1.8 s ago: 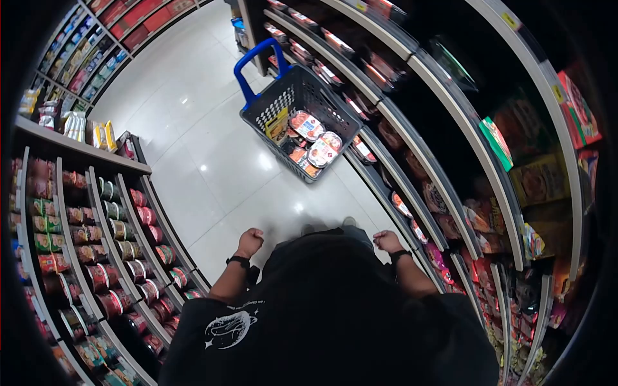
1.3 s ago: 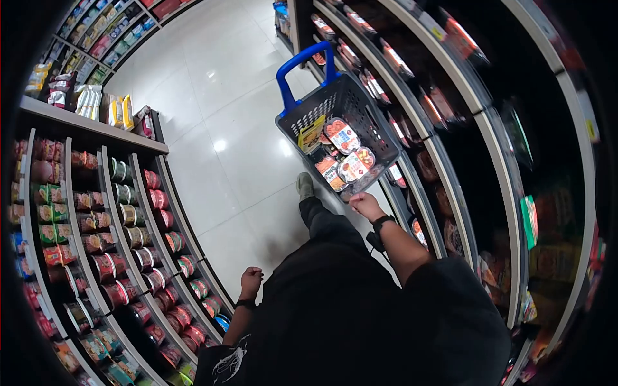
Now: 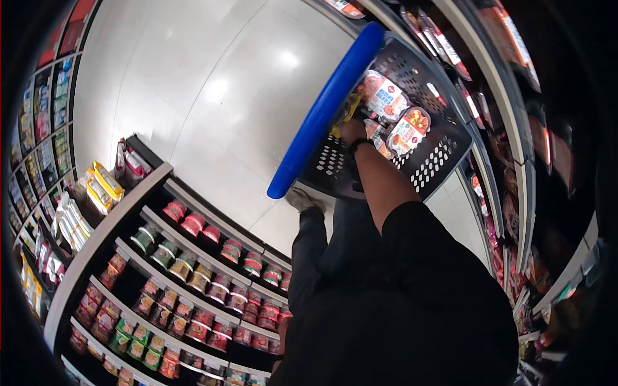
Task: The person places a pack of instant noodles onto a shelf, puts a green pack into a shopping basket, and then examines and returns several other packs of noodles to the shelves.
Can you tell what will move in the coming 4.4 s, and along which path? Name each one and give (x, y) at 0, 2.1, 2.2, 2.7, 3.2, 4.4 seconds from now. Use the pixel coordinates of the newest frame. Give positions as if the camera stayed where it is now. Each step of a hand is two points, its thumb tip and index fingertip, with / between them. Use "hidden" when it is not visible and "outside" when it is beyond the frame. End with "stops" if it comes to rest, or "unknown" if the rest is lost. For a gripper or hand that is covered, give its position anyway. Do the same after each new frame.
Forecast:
yellow noodle pouch: (346, 112) outside (221, 372) (194, 361) outside outside
left hand: (286, 317)/(282, 318) (224, 358)/(241, 334) (219, 348)/(231, 324) (198, 339)/(210, 321) (251, 369)/(268, 353) (446, 382)/(462, 367)
right hand: (341, 125)/(344, 128) outside/(312, 383) (305, 379)/(280, 349) (232, 350)/(233, 319) (285, 376)/(298, 350) (445, 382)/(443, 370)

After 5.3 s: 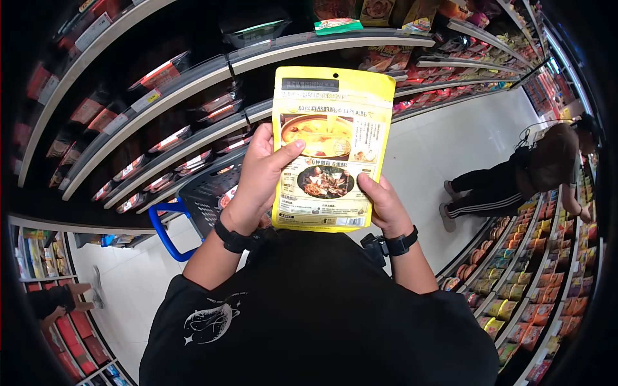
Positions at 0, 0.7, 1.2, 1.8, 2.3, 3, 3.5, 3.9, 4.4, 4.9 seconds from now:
yellow noodle pouch: (329, 150) (327, 158) (318, 150) (319, 147) (330, 137) (342, 121) (288, 76) (328, 70) (312, 83) (358, 116)
left hand: (307, 141)/(299, 130) (304, 155)/(297, 133) (297, 151)/(290, 127) (289, 164)/(280, 131) (296, 187)/(268, 139) (312, 196)/(295, 154) (296, 130)/(287, 108) (326, 100)/(317, 95) (323, 110)/(311, 109) (381, 152)/(354, 146)
right hand: (363, 176)/(347, 161) (363, 183)/(342, 166) (367, 155)/(331, 152) (341, 153)/(307, 154) (336, 160)/(310, 155) (332, 145)/(311, 134) (314, 114)/(319, 85) (350, 87)/(335, 79) (346, 98)/(324, 92) (395, 140)/(369, 123)

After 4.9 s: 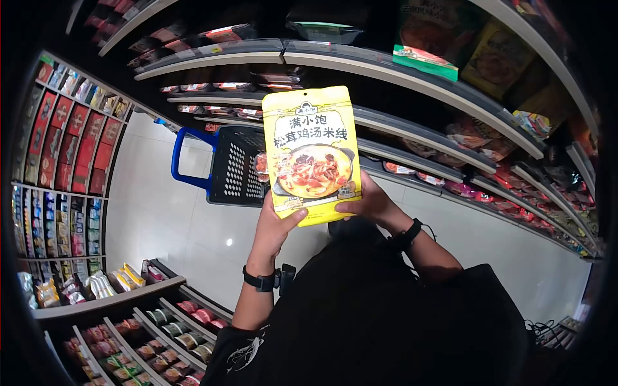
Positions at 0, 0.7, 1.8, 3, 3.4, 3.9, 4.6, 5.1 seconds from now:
yellow noodle pouch: (312, 155) (433, 103) (499, 67) (491, 66) stops
left hand: (305, 206)/(293, 182) (429, 176)/(407, 136) (492, 85)/(487, 65) (480, 89)/(480, 70) (380, 211)/(371, 206) (336, 255)/(336, 256) (288, 293)/(289, 293) (233, 282)/(234, 283)
right hand: (337, 208)/(336, 172) (456, 175)/(448, 135) (512, 93)/(511, 94) (508, 99)/(514, 97) (455, 156)/(450, 149) (437, 211)/(432, 208) (342, 212)/(345, 209) (287, 201)/(293, 200)

